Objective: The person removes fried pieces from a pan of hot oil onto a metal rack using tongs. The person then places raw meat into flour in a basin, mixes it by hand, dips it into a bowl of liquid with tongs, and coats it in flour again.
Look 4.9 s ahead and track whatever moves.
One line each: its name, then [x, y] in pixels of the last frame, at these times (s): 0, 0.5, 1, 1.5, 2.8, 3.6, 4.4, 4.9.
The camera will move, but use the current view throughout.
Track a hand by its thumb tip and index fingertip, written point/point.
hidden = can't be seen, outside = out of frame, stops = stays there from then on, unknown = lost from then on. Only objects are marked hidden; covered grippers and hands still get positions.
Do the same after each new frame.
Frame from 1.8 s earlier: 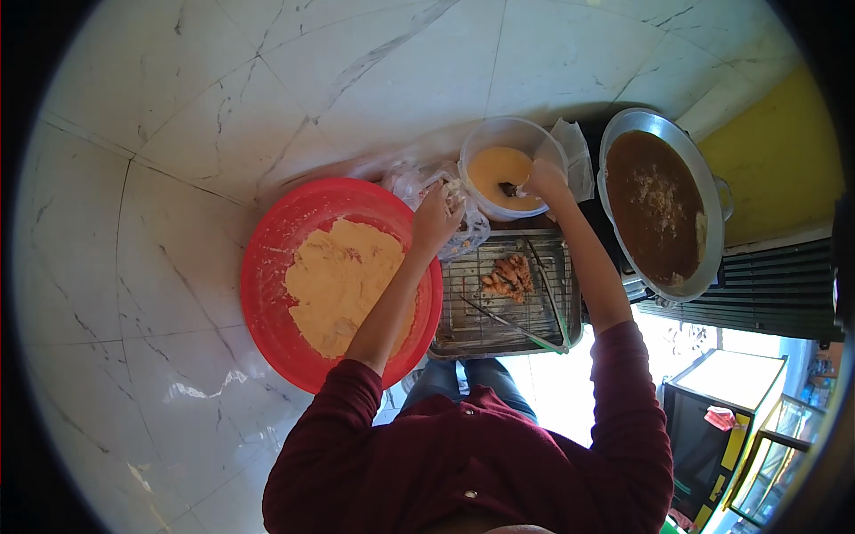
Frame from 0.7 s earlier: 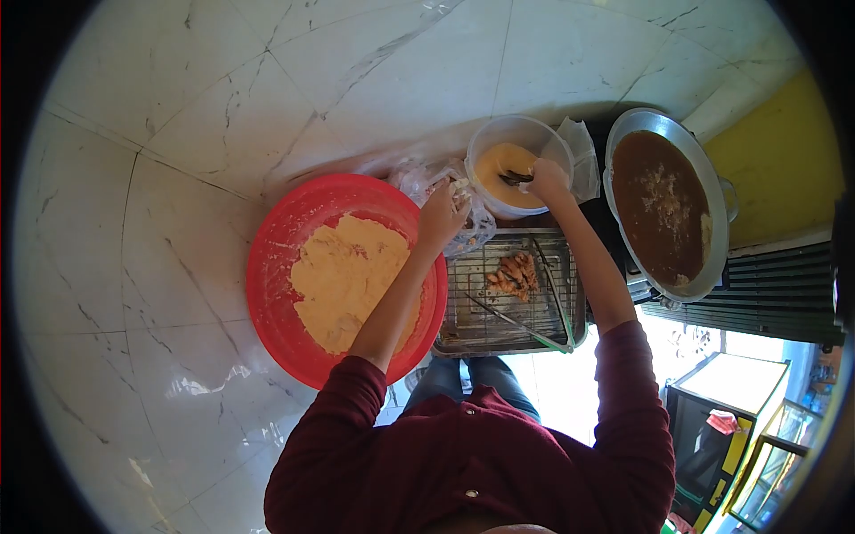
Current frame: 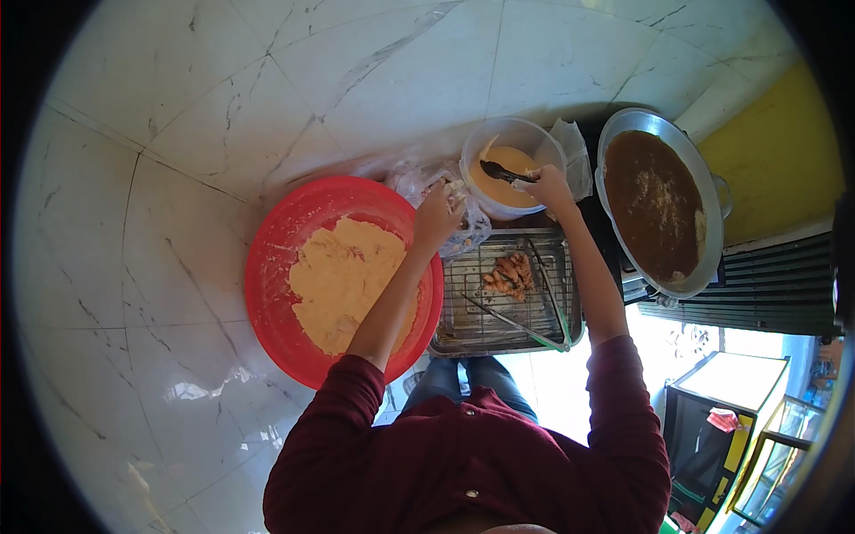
black tongs: [513, 176] [506, 167] [516, 166] [520, 166] [537, 209] [539, 213] stops
battered meat piece: [486, 151] hidden hidden hidden hidden [504, 170] [508, 168] [504, 176]
right hand: [516, 187]/[532, 184] [505, 176]/[524, 166] [517, 179]/[535, 167] [519, 174]/[533, 168] [550, 214]/[548, 225] [549, 226]/[544, 226] [552, 227]/[547, 228] [550, 233]/[546, 235]

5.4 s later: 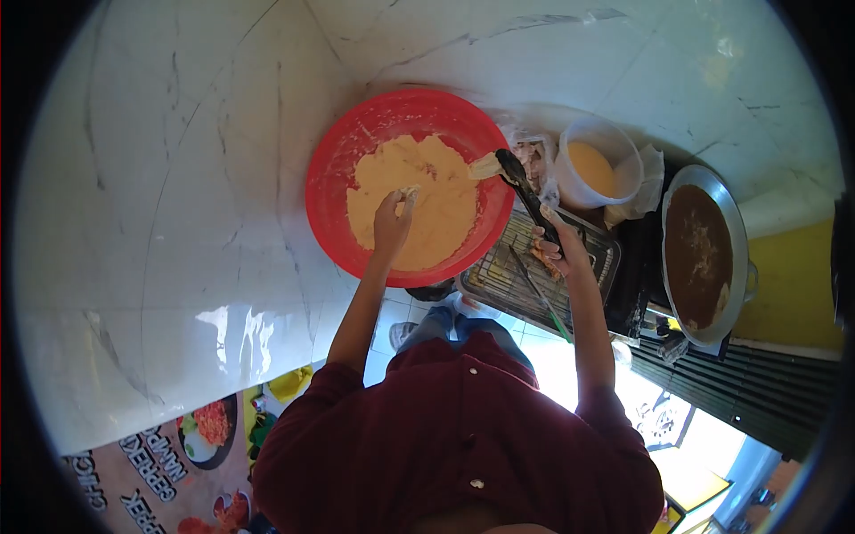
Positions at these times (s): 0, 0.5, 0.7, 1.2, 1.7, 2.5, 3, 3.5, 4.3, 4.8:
black tongs: [528, 196] [454, 200] [446, 189] [390, 222] [404, 231] [406, 219] [405, 210] [408, 212] [483, 234] [495, 243]
battered meat piece: [484, 167] [424, 220] stops
flour-coated meat piece: hidden [382, 233] [382, 233] [382, 233] [382, 233] [381, 228] [369, 221] [359, 206] [434, 190] [455, 199]
left hand: [414, 197]/[414, 191] [347, 225]/[353, 220] [327, 231]/[339, 219] [323, 236]/[332, 222] [327, 235]/[335, 225] [325, 235]/[338, 225] [325, 235]/[339, 226] [325, 235]/[341, 227] [329, 231]/[346, 224] [332, 231]/[348, 225]
right hand: [551, 207]/[540, 216] [463, 203]/[472, 211] [460, 201]/[477, 195] [404, 232]/[406, 217] [425, 243]/[416, 219] [430, 225]/[416, 204] [420, 218]/[413, 199] [431, 215]/[436, 225] [505, 245]/[505, 259] [514, 255]/[510, 264]

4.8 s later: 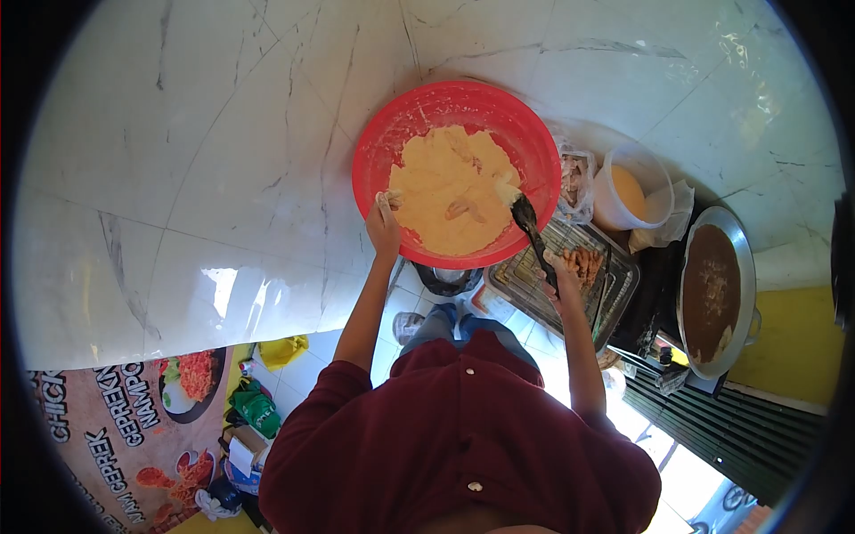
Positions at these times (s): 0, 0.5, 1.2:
black tongs: [536, 239] [555, 235] [655, 197]
flour-coated meat piece: [506, 191] [546, 172] [675, 160]
left hand: [381, 196]/[396, 194] [404, 197]/[411, 202] [583, 179]/[583, 176]
right hand: [552, 254]/[545, 262] [572, 255]/[559, 260] [658, 205]/[655, 217]

